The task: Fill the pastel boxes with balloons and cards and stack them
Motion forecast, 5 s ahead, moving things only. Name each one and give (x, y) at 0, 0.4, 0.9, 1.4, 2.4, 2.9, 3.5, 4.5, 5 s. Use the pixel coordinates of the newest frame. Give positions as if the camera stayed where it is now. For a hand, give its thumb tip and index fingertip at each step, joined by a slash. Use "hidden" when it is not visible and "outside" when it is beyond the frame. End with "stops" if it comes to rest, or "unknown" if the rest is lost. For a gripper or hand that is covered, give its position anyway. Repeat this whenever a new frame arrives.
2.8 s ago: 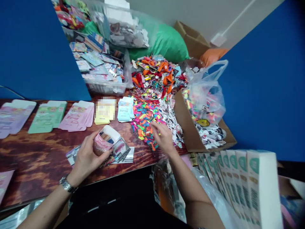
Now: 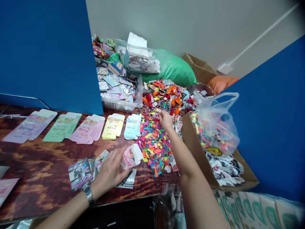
pink pastel box: (130, 158) (130, 158) (132, 157) (132, 158) (123, 152) (118, 156) (115, 161) (12, 189) (4, 203)
pink pastel box: hidden hidden hidden hidden hidden hidden hidden (74, 136) (91, 125)
small keychain trinket: hidden hidden (163, 109) (153, 119) (124, 147) (119, 153) hidden hidden hidden
left hand: (128, 165)/(128, 146) (128, 165)/(127, 146) (130, 165)/(130, 146) (130, 165)/(130, 146) (126, 162)/(120, 143) (121, 164)/(112, 143) (119, 167)/(110, 144) (24, 190)/outside (101, 133)/(86, 119)
right hand: (161, 116)/(159, 115) (164, 115)/(162, 115) (170, 114)/(167, 108) unknown

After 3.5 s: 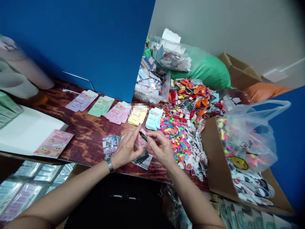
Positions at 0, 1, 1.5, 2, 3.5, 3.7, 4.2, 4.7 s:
pink pastel box: (141, 141) (74, 140) (68, 147) stops
pink pastel box: hidden (115, 112) (123, 108) (129, 113) (136, 132) (135, 136) (127, 126) (130, 137)
left hand: (144, 146)/(141, 125) (79, 142)/(68, 125) (128, 117)/(118, 103) (130, 123)/(119, 102) (136, 138)/(134, 118) (135, 138)/(135, 118) (134, 140)/(129, 118) (134, 146)/(130, 128)
right hand: (148, 138)/(145, 135) (136, 144)/(134, 131) (139, 148)/(135, 137) (139, 132)/(139, 120) (140, 138)/(136, 126) (140, 136)/(138, 126) (136, 145)/(137, 129) (141, 147)/(139, 132)

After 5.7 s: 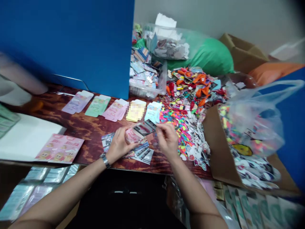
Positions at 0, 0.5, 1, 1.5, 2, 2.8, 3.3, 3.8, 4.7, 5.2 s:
pink pastel box: (133, 135) (142, 135) (146, 137) (148, 139) (156, 137) (154, 135) (155, 134) (157, 134) (155, 132) (148, 131)
black printed card pack: (145, 128) (145, 133) (147, 135) (148, 137) (157, 136) (155, 136) (155, 136) (158, 136) (157, 133) (154, 128)
small keychain trinket: hidden hidden hidden hidden hidden hidden hidden (180, 103) (184, 100) (153, 121)
small bunch of colorful balloons: hidden hidden hidden (175, 138) (168, 135) hidden hidden hidden hidden hidden
left hand: (138, 142)/(131, 129) (144, 143)/(138, 128) (146, 146)/(142, 130) (148, 148)/(144, 132) (150, 144)/(151, 131) (150, 143)/(150, 128) (152, 144)/(152, 128) (154, 144)/(154, 128) (153, 142)/(152, 126) (153, 139)/(147, 124)
right hand: (158, 129)/(155, 126) (162, 141)/(158, 135) (190, 147)/(190, 148) (176, 140)/(175, 136) (168, 138)/(167, 140) (177, 106)/(175, 105) (172, 104)/(174, 103) (179, 101)/(179, 101) (186, 99)/(184, 98) (158, 120)/(154, 120)

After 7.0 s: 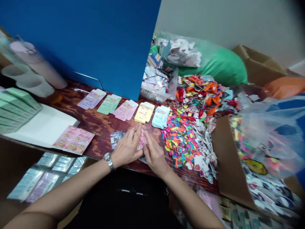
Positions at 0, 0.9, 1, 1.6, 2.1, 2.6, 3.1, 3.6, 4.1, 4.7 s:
pink pastel box: (142, 139) (95, 145) stops
pink pastel box: (126, 110) (126, 110) (126, 110) (133, 105) (135, 103) (141, 110) (149, 120) (144, 124) (146, 124) (140, 137)
left hand: (143, 146)/(142, 124) (134, 116)/(126, 102) (135, 116)/(127, 101) (134, 116)/(126, 100) (133, 116)/(126, 98) (136, 126)/(132, 108) (141, 131)/(142, 115) (143, 134)/(140, 113) (145, 136)/(141, 110) (142, 148)/(141, 128)
right hand: (146, 147)/(148, 133) (144, 148)/(142, 136) (145, 149)/(142, 138) (141, 146)/(139, 135) (143, 138)/(140, 127) (140, 120)/(139, 120) (146, 127)/(143, 120) (146, 125)/(144, 123) (153, 123)/(152, 116) (149, 150)/(148, 134)

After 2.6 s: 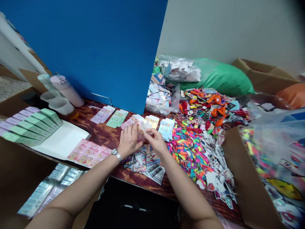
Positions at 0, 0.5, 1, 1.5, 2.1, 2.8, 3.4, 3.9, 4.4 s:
pink pastel box: (142, 128) (146, 136) (144, 139) (144, 139) (143, 150) (149, 148) (171, 154) (178, 152) (171, 151)
dark picture card pack: hidden hidden hidden hidden (153, 154) (159, 149) (161, 152) (157, 151) (156, 152)
left hand: (141, 139)/(137, 122) (146, 143)/(146, 129) (147, 147)/(144, 126) (149, 148)/(144, 124) (147, 162)/(145, 141) (150, 157)/(146, 143) (155, 161)/(153, 145) (158, 159)/(157, 143) (156, 161)/(154, 144)
right hand: (144, 133)/(143, 133) (149, 140)/(146, 133) (150, 138)/(148, 136) (156, 136)/(155, 129) (154, 164)/(153, 147) (166, 148)/(160, 141) (166, 149)/(163, 146) (194, 162)/(190, 154) (211, 161)/(210, 162)

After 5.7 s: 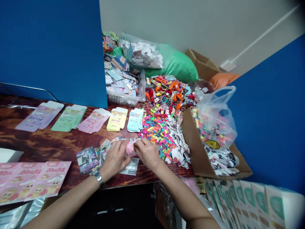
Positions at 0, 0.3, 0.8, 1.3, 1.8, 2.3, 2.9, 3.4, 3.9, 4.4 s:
pink pastel box: (131, 149) (129, 145) (129, 147) (129, 147) (130, 147) (130, 144) (122, 142) (120, 147) (121, 151) (120, 153)
small keychain trinket: hidden hidden hidden hidden (158, 99) (158, 94) (124, 133) hidden hidden hidden
left hand: (128, 155)/(130, 141) (125, 152)/(125, 136) (126, 153)/(126, 138) (127, 153)/(126, 137) (128, 152)/(127, 137) (130, 152)/(127, 135) (125, 148)/(119, 134) (127, 153)/(119, 135) (125, 158)/(122, 141) (125, 159)/(115, 136)
right hand: (136, 147)/(136, 147) (149, 121)/(147, 121) (158, 108)/(161, 104) (160, 111)/(161, 110) (156, 99)/(157, 99) (161, 96)/(160, 95) (127, 132)/(123, 133) (125, 141)/(117, 138) (129, 149)/(124, 138) (125, 148)/(122, 144)

